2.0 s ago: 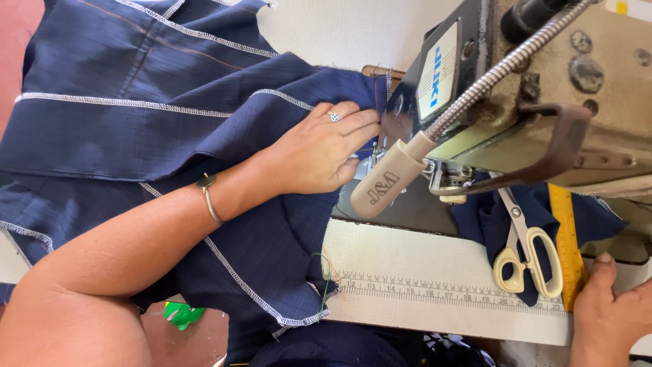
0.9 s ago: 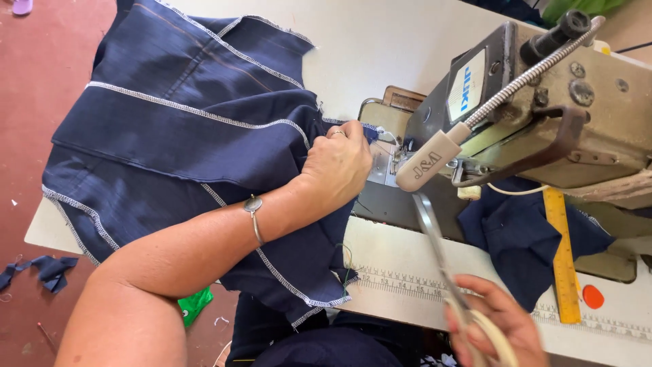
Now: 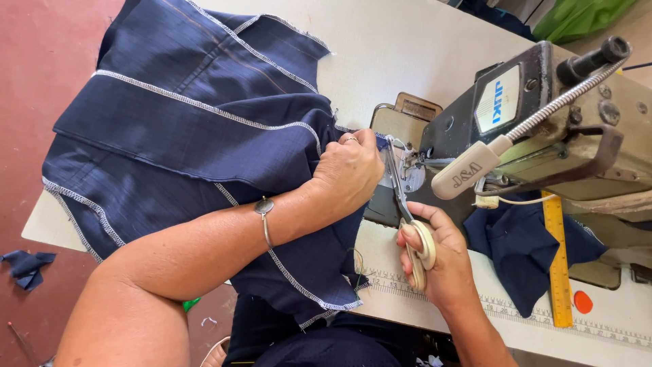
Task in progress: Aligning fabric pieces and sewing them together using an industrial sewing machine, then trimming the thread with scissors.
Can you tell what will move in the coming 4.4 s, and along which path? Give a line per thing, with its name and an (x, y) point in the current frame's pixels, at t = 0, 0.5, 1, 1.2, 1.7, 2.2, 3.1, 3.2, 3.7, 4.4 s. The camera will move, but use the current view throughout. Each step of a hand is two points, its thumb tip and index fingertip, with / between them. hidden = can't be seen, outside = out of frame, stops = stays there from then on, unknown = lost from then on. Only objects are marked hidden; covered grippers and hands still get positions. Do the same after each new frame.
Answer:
scissors with cream handles: (409, 219) (412, 220) (414, 212) (418, 215) (411, 236) (417, 238) (420, 240) (419, 242) (407, 236) (414, 237)
left hand: (362, 161)/(358, 154) (361, 159)/(357, 155) (367, 159)/(357, 150) (366, 159)/(356, 150) (370, 153)/(369, 149) (378, 146)/(367, 141) (371, 154)/(373, 155) (375, 154)/(374, 158) (384, 160)/(384, 164) (384, 170)/(385, 170)
right hand: (405, 230)/(407, 206) (407, 230)/(409, 206) (402, 224)/(411, 199) (404, 233)/(413, 204) (408, 254)/(409, 227) (405, 275)/(418, 235) (405, 278)/(423, 239) (402, 280)/(422, 240) (390, 272)/(410, 234) (399, 275)/(417, 237)

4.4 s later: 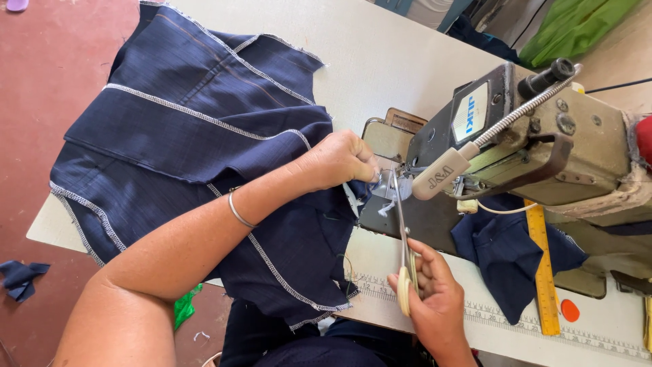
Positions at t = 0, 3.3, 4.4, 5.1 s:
navy blue garment with white overlocked seams: (202, 156) (236, 165) (221, 177) (232, 176)
scissors with cream handles: (404, 245) (463, 259) stops
left hand: (375, 180)/(375, 180) (324, 308)/(333, 276) outside (219, 193)/(192, 183)

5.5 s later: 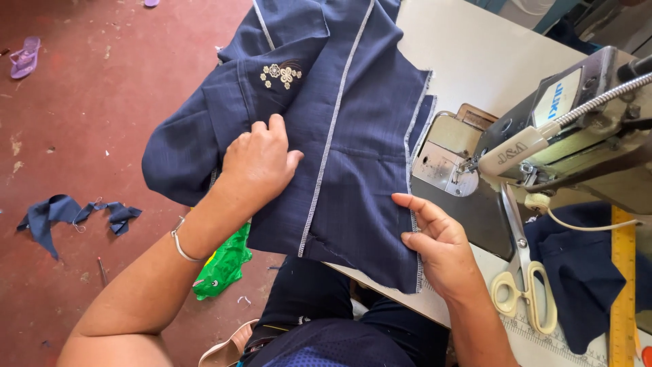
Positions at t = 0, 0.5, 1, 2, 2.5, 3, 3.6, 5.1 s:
navy blue garment with white overlocked seams: (311, 133) (312, 144) (307, 127) (293, 97) (263, 101) (301, 131) (315, 159) (319, 148)
left hand: (297, 159)/(276, 134) (253, 121)/(270, 106) (365, 164)/(364, 165) (195, 12)/(191, 11) (259, 15)/(259, 17) (389, 169)/(386, 165) (402, 128)/(400, 98) (459, 194)/(464, 200)
right hand: (404, 237)/(398, 197) (368, 269)/(354, 219) (343, 246)/(319, 208) (357, 76)/(362, 67) (382, 212)/(381, 227) (405, 267)/(398, 265) (394, 229)/(393, 207) (536, 296)/(541, 263)

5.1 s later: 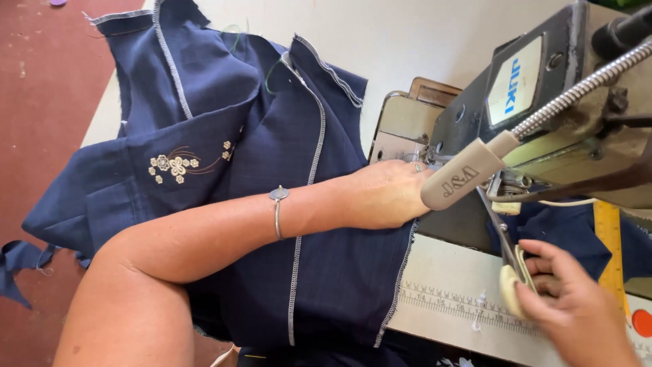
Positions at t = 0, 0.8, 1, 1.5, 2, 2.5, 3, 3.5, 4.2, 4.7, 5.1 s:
scissors with cream handles: (508, 248) (513, 278) (516, 273) (521, 277) (521, 269) (516, 272) (520, 277) stops
left hand: (419, 194)/(425, 199) (408, 195)/(419, 195) (406, 193)/(417, 197) (417, 197)/(422, 197) (398, 219)/(401, 222) (364, 206)/(372, 213) (369, 225)/(353, 208) (376, 204)/(355, 201) (364, 184)/(371, 188) stops
right hand: (516, 289)/(519, 248) (535, 315)/(512, 275) (533, 308)/(509, 267) (550, 311)/(525, 276) (531, 308)/(529, 274) (508, 315)/(525, 278) (430, 224)/(433, 214) (372, 298)/(381, 280) (370, 285)/(369, 254) (370, 281)/(369, 249) (405, 238)/(403, 216)

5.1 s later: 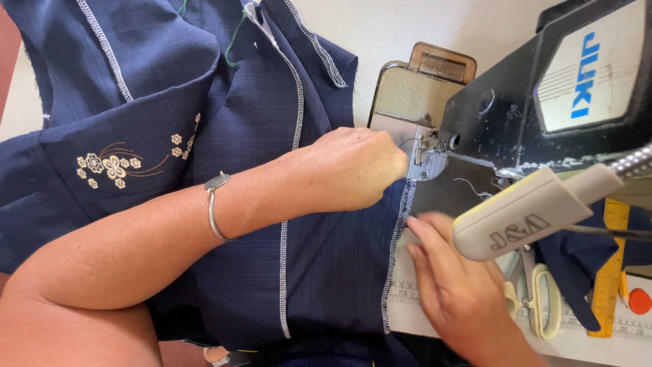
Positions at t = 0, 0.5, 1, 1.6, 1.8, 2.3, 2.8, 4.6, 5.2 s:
navy blue garment with white overlocked seams: (229, 155) (229, 154) (247, 145) (253, 124) (252, 120) (251, 118) (253, 118) (249, 161) (249, 164)
left hand: (361, 173)/(368, 180) (374, 171)/(378, 182) (383, 156)/(390, 163) (390, 143)/(390, 153) (396, 147)/(389, 153) (400, 150)/(391, 147) (400, 149)/(394, 149) (413, 226)/(423, 190) (411, 227)/(427, 181)
right hand: (414, 244)/(412, 219) (389, 235)/(394, 199) (417, 223)/(426, 184) (424, 226)/(429, 169) (421, 227)/(426, 171) stops

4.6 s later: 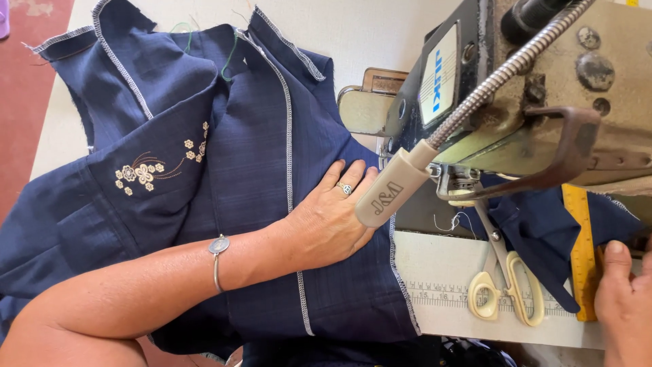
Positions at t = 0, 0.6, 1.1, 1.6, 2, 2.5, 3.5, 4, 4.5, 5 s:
navy blue garment with white overlocked seams: (229, 178) (230, 181) (230, 187) (230, 195) (242, 202) (231, 213) (232, 211) (240, 207) (245, 198) (237, 211)
left hand: (379, 221)/(383, 188) (377, 222)/(385, 180) (377, 221)/(385, 186) (355, 244)/(356, 218) (235, 224)/(190, 203) (219, 259)/(183, 270) (236, 233)/(213, 240) (252, 224)/(218, 231) (249, 207)/(230, 163) (327, 249)/(355, 230)

